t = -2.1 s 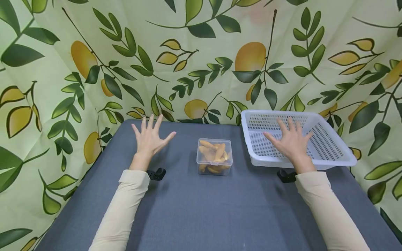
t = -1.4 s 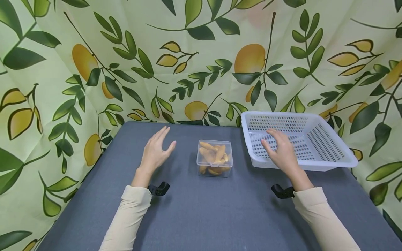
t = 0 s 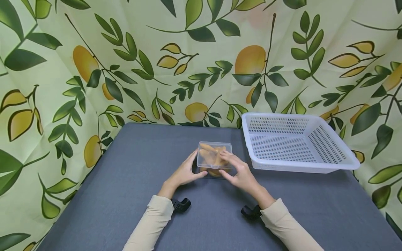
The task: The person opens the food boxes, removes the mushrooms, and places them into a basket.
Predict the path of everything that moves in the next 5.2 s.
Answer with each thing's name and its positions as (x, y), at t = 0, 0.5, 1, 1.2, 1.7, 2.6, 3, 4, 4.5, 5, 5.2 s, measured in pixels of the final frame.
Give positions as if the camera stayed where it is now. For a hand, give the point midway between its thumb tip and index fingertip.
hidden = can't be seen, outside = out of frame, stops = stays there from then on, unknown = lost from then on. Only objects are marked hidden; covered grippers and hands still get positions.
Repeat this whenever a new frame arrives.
right hand: (222, 166) (216, 167) (216, 166) (215, 165) (214, 164) (216, 165) (216, 165) (215, 164) (216, 162) (227, 165) (231, 166)

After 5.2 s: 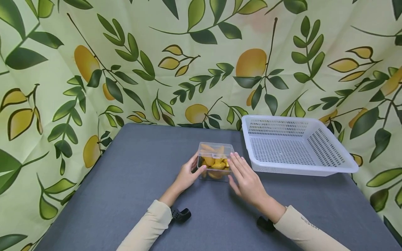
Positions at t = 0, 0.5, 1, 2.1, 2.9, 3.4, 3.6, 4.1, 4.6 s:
right hand: (231, 168) (231, 167) (232, 163) (232, 151) (231, 139) (231, 132) (230, 131) stops

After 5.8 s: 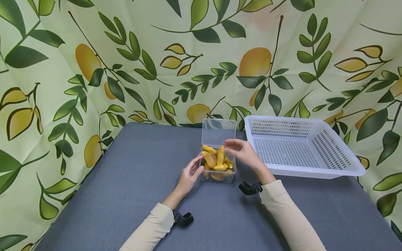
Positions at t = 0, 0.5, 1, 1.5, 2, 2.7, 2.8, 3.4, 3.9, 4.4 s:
yellow mushroom: (220, 159) (220, 159) (221, 159) (225, 157) (231, 158) (237, 155) (239, 154) (251, 148) (262, 145) (268, 147)
right hand: (227, 146) (224, 148) (225, 148) (229, 145) (234, 147) (243, 142) (245, 141) (258, 137) (272, 135) (277, 136)

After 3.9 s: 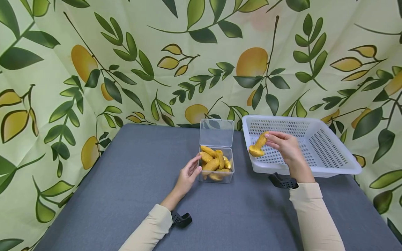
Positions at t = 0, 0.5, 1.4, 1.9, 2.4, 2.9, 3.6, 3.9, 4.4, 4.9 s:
right hand: (270, 134) (275, 136) (268, 140) (257, 145) (243, 151) (232, 154) (223, 157) (222, 160) stops

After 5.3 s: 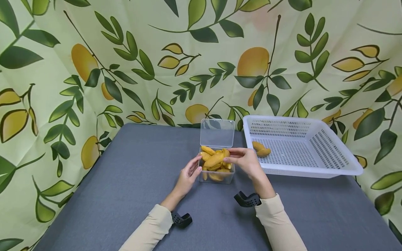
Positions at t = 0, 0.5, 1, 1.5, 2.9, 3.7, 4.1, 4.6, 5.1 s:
yellow mushroom: (217, 159) (224, 153) (235, 149) (248, 144) (269, 162) stops
right hand: (228, 156) (237, 150) (249, 147) (261, 144) (274, 144) (243, 149) (229, 152) (225, 151) (224, 153)

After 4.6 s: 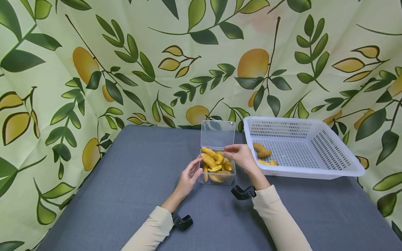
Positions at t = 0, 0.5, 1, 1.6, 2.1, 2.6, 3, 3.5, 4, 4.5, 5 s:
yellow mushroom: (213, 154) (213, 154) (213, 154) (214, 154) (214, 157) (215, 155) (216, 154) (221, 152) (234, 147) (246, 144) (255, 144)
right hand: (225, 152) (225, 154) (224, 155) (227, 151) (225, 156) (226, 153) (228, 152) (232, 150) (245, 146) (258, 143) (267, 144)

